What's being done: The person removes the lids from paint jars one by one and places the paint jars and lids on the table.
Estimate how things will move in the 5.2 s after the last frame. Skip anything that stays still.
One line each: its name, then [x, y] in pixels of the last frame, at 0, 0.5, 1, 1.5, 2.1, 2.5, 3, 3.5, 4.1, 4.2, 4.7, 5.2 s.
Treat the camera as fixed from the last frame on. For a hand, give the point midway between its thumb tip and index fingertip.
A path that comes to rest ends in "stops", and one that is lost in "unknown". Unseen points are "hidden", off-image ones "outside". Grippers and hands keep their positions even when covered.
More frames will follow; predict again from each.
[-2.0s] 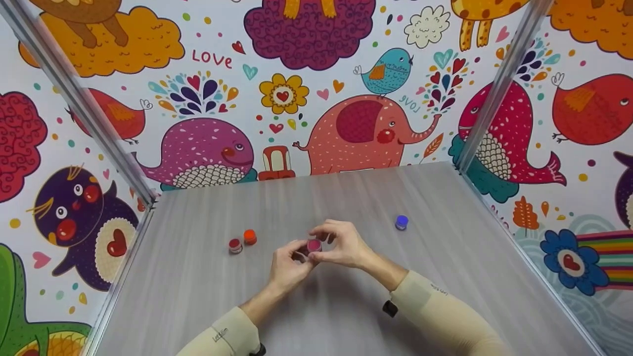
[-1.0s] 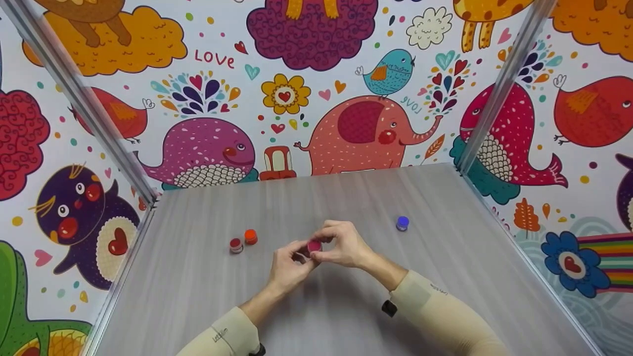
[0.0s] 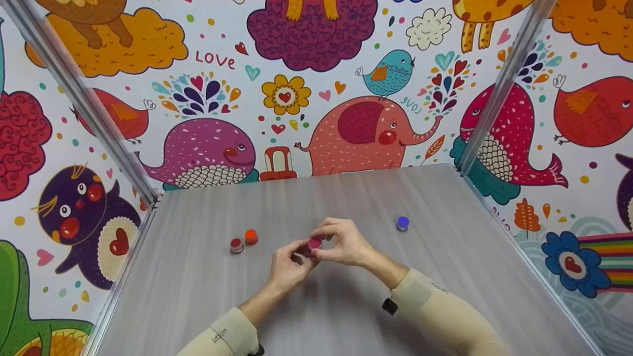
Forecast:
magenta paint jar: [310, 249] [306, 249] [302, 247] [300, 247] [298, 246] [297, 246] [296, 248] [296, 250] stops
magenta jar lid: [315, 243] [315, 243] [316, 243] [316, 249] [315, 253] [314, 256] [313, 259] [312, 263] [310, 265] [309, 266] [307, 270] [305, 273]
left hand: [319, 255] [314, 254] [308, 253] [306, 253] [304, 252] [302, 253] [300, 253] [300, 256] [299, 256] stops
right hand: [310, 250] [311, 250] [312, 250] [311, 256] [311, 260] [310, 264] [310, 267] [308, 270] [307, 272] [307, 272] [305, 277] [301, 279]

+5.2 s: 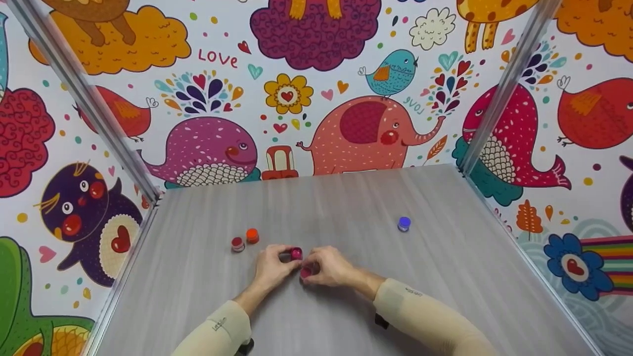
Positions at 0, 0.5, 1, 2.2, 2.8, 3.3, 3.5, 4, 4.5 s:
left hand: [298, 260] [296, 262] [296, 263] [290, 261] [284, 254] [274, 251] [270, 252] [256, 256] [247, 257]
right hand: [302, 278] [303, 282] [306, 282] [313, 270] [311, 255] [305, 246] [303, 246] [300, 246] [296, 245]

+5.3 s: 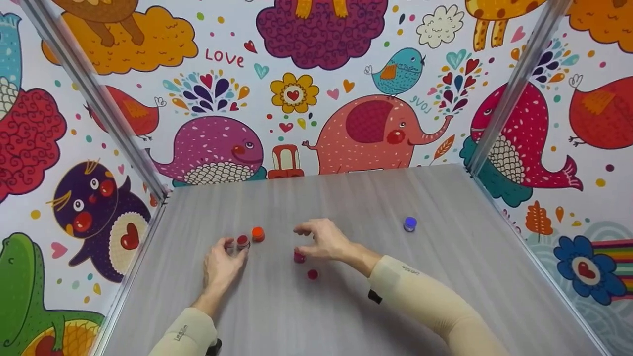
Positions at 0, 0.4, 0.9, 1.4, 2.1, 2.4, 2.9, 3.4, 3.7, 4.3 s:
dark red paint jar: [242, 245] [242, 245] [243, 244] [242, 245] [241, 246] [240, 245] [240, 245] [248, 242] [256, 238] [265, 237]
dark red jar lid: [242, 239] [242, 239] [242, 240] [241, 240] [241, 241] [240, 240] [240, 240] [249, 237] [257, 233] [266, 232]
left hand: [239, 251] [241, 250] [244, 249] [243, 249] [243, 251] [242, 250] [243, 249] [252, 246] [260, 243] [270, 241]

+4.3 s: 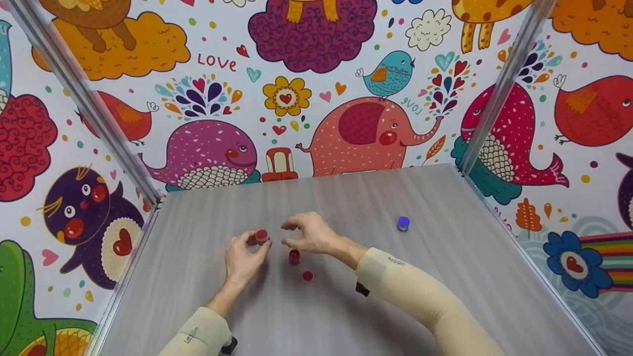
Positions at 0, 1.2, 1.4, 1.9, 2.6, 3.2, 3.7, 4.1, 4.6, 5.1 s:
dark red paint jar: [260, 239] [278, 241] [281, 241] [283, 242] [286, 242] [288, 243] [289, 244] [292, 244] stops
dark red jar lid: [261, 234] [279, 236] [283, 236] [285, 236] [289, 236] [291, 237] [291, 238] stops
left hand: [266, 244] [282, 244] [285, 244] [288, 245] [289, 244] [292, 245] [293, 246] [297, 248] stops
right hand: [281, 239] [278, 242] [280, 241] [283, 242] [286, 242] [287, 244] [289, 246] [292, 248] [293, 248] [297, 244]

